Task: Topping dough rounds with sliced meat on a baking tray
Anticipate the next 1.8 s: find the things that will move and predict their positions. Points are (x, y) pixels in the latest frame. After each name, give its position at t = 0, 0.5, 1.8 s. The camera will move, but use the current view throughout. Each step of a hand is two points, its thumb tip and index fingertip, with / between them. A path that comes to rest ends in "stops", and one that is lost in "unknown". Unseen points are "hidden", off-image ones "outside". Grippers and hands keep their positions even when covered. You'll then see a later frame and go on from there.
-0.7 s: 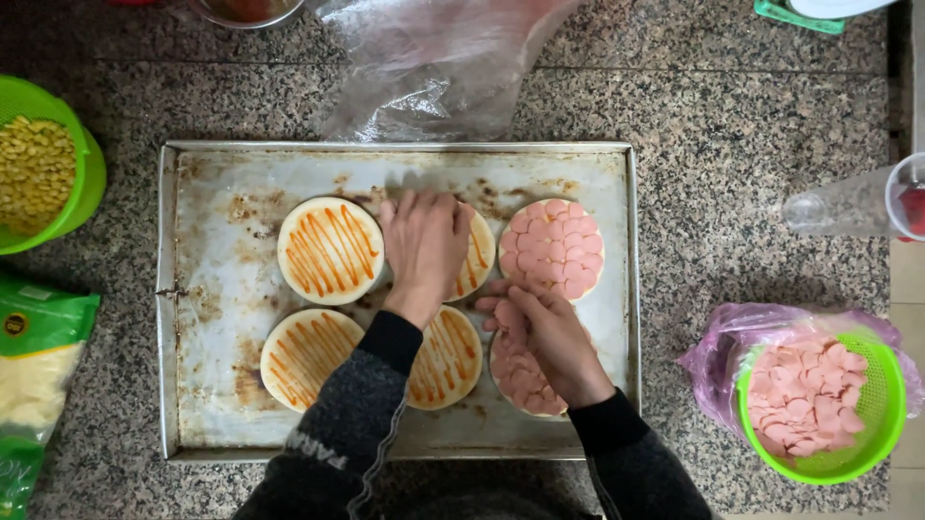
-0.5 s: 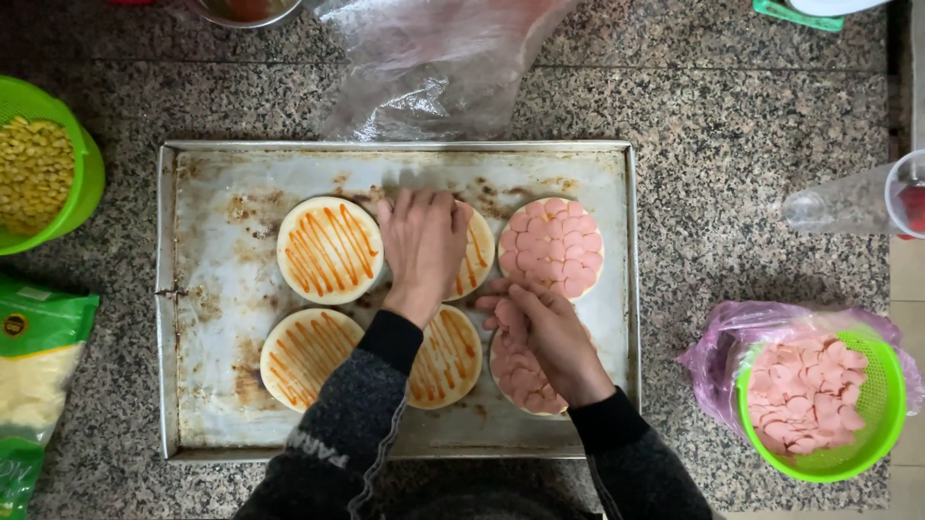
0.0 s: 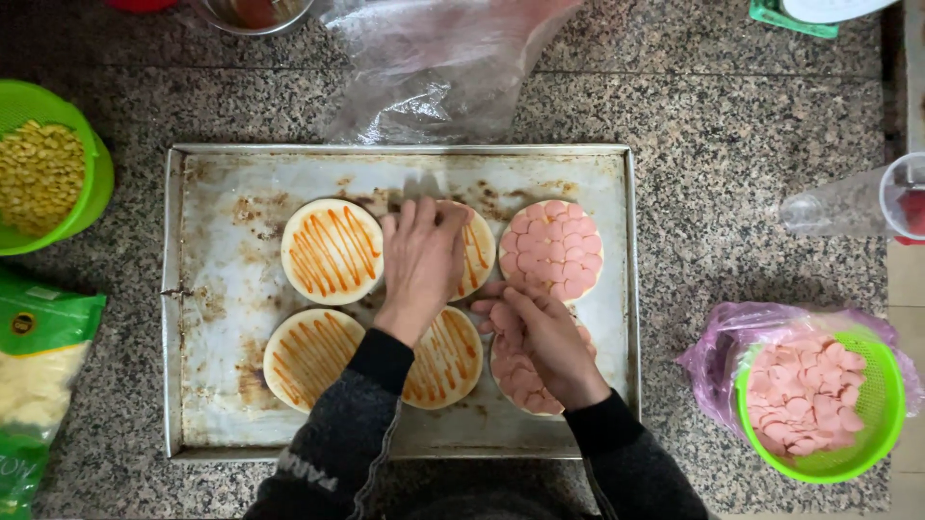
left hand: (462, 230)/(465, 225) (465, 224)/(464, 224) (493, 423)/(496, 407)
right hand: (504, 290)/(486, 284) (506, 289)/(488, 285) outside

